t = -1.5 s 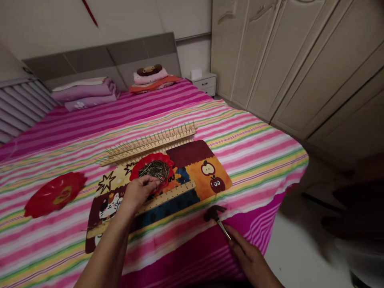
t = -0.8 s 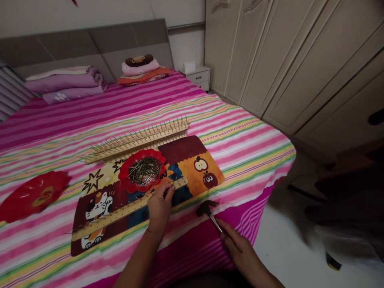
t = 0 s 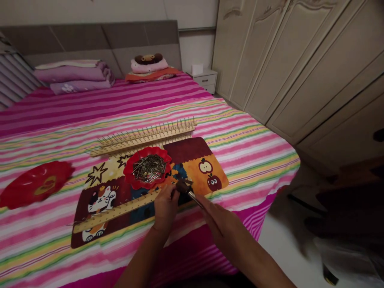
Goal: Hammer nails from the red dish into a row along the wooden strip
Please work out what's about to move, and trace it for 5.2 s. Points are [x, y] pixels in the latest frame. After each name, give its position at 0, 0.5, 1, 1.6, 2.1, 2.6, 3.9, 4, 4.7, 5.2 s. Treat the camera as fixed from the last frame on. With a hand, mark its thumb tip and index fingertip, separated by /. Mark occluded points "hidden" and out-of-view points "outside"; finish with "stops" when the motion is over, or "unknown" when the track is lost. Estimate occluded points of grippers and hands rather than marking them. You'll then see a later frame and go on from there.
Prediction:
claw hammer: [194, 197] [217, 223] [216, 221] [219, 224] [219, 223] [206, 209] [215, 222] stops
left hand: [177, 189]/[180, 191] [152, 179]/[154, 179] [152, 172]/[153, 173] [176, 191]/[173, 189] [175, 188]/[172, 190] [173, 190]/[175, 192] [154, 178]/[155, 181] [152, 178]/[152, 181] [166, 194]/[162, 193] [168, 192]/[168, 191]
right hand: [206, 214]/[195, 194] [226, 237]/[218, 222] [225, 235]/[218, 221] [226, 237]/[218, 221] [226, 236]/[218, 221] [216, 227]/[206, 205] [224, 236]/[216, 222] stops

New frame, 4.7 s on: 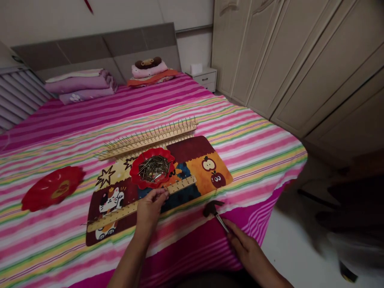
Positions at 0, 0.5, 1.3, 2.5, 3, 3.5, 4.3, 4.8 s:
claw hammer: [220, 219] [220, 219] [183, 197] [221, 219] [222, 221] [222, 220] [211, 218] [175, 202]
metal nail: hidden hidden hidden [154, 172] [162, 187] [164, 191] [165, 191] hidden
left hand: [169, 191]/[166, 191] [171, 189]/[171, 189] [169, 192]/[172, 194] [156, 173]/[155, 173] [162, 189]/[161, 185] [165, 192]/[164, 191] [166, 193]/[168, 195] [162, 195]/[166, 197]
right hand: [228, 232]/[220, 218] [227, 232]/[220, 217] [196, 213]/[184, 193] [230, 231]/[222, 220] [229, 231]/[223, 220] [230, 231]/[223, 220] [220, 233]/[211, 215] [187, 217]/[177, 199]

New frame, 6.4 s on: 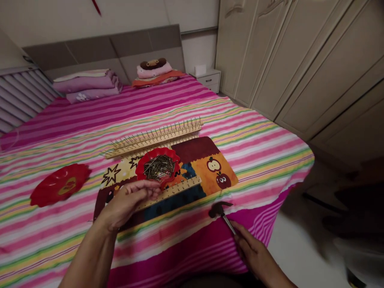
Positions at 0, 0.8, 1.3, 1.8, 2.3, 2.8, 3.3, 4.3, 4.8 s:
claw hammer: hidden [227, 222] [227, 222] [193, 211] [172, 205] [222, 224] stops
metal nail: [157, 188] [165, 195] [165, 194] [165, 193] hidden hidden hidden hidden hidden
left hand: [155, 190]/[158, 186] [167, 196]/[165, 194] [168, 195]/[166, 193] [165, 197]/[166, 196] [163, 198]/[166, 200] [150, 184]/[153, 182] [156, 177]/[158, 178] [154, 174]/[156, 176] [150, 173]/[150, 175]

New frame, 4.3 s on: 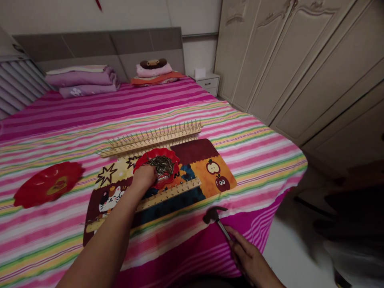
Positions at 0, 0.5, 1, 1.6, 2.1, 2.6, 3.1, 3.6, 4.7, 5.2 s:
claw hammer: [221, 226] [221, 226] [221, 226] [221, 226] [221, 228] [220, 228] [220, 228] [186, 220] [220, 227] [220, 226]
metal nail: hidden hidden hidden hidden [150, 185] [156, 199] [158, 200] [155, 199] hidden hidden
left hand: [154, 174]/[155, 176] [150, 173]/[150, 176] [157, 179]/[159, 179] [161, 177]/[155, 179] [152, 186]/[149, 186] [157, 201]/[154, 200] [159, 201]/[157, 201] [156, 203]/[157, 202] [145, 185]/[148, 184] [160, 177]/[160, 179]

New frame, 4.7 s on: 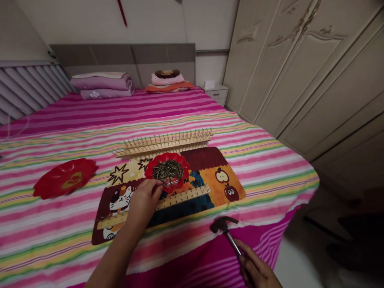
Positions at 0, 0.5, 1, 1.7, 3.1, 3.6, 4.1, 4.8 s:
claw hammer: [230, 238] [230, 237] [231, 238] [229, 239] [214, 236] [231, 238] [230, 237] [227, 239]
metal nail: hidden hidden [163, 173] [161, 203] hidden hidden hidden hidden
metal nail: hidden hidden hidden hidden hidden hidden [170, 178] [143, 210]
left hand: [161, 187]/[163, 186] [173, 180]/[173, 183] [165, 172]/[161, 175] [162, 205]/[160, 204] [156, 208]/[157, 207] [170, 181]/[173, 183] [170, 178]/[169, 181] [144, 211]/[141, 211]
right hand: [240, 253]/[233, 240] [240, 248]/[233, 237] [241, 249]/[233, 239] [238, 252]/[233, 239] [224, 255]/[215, 233] [239, 249]/[233, 237] [239, 249]/[233, 237] [236, 253]/[232, 238]

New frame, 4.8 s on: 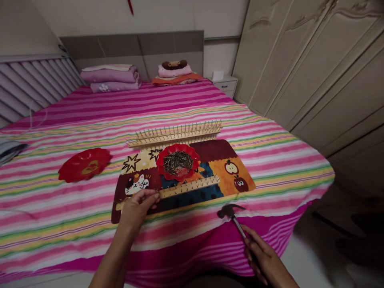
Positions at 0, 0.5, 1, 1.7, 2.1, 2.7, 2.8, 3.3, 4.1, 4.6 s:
claw hammer: [237, 224] [238, 226] [215, 213] [203, 208] [221, 214] [243, 221] [243, 221] [243, 221] [239, 223] [239, 224]
metal nail: [159, 193] [167, 193] [167, 194] hidden hidden hidden hidden hidden hidden hidden
left hand: [161, 193]/[157, 194] [168, 193]/[166, 192] [167, 195]/[168, 195] [166, 196]/[167, 194] [176, 171]/[178, 170] [191, 163]/[193, 164] [192, 163]/[192, 165] [191, 162]/[192, 166] [156, 201]/[154, 197] [159, 194]/[157, 193]
right hand: [246, 236]/[241, 224] [245, 236]/[241, 225] [224, 229]/[216, 211] [215, 225]/[204, 205] unknown

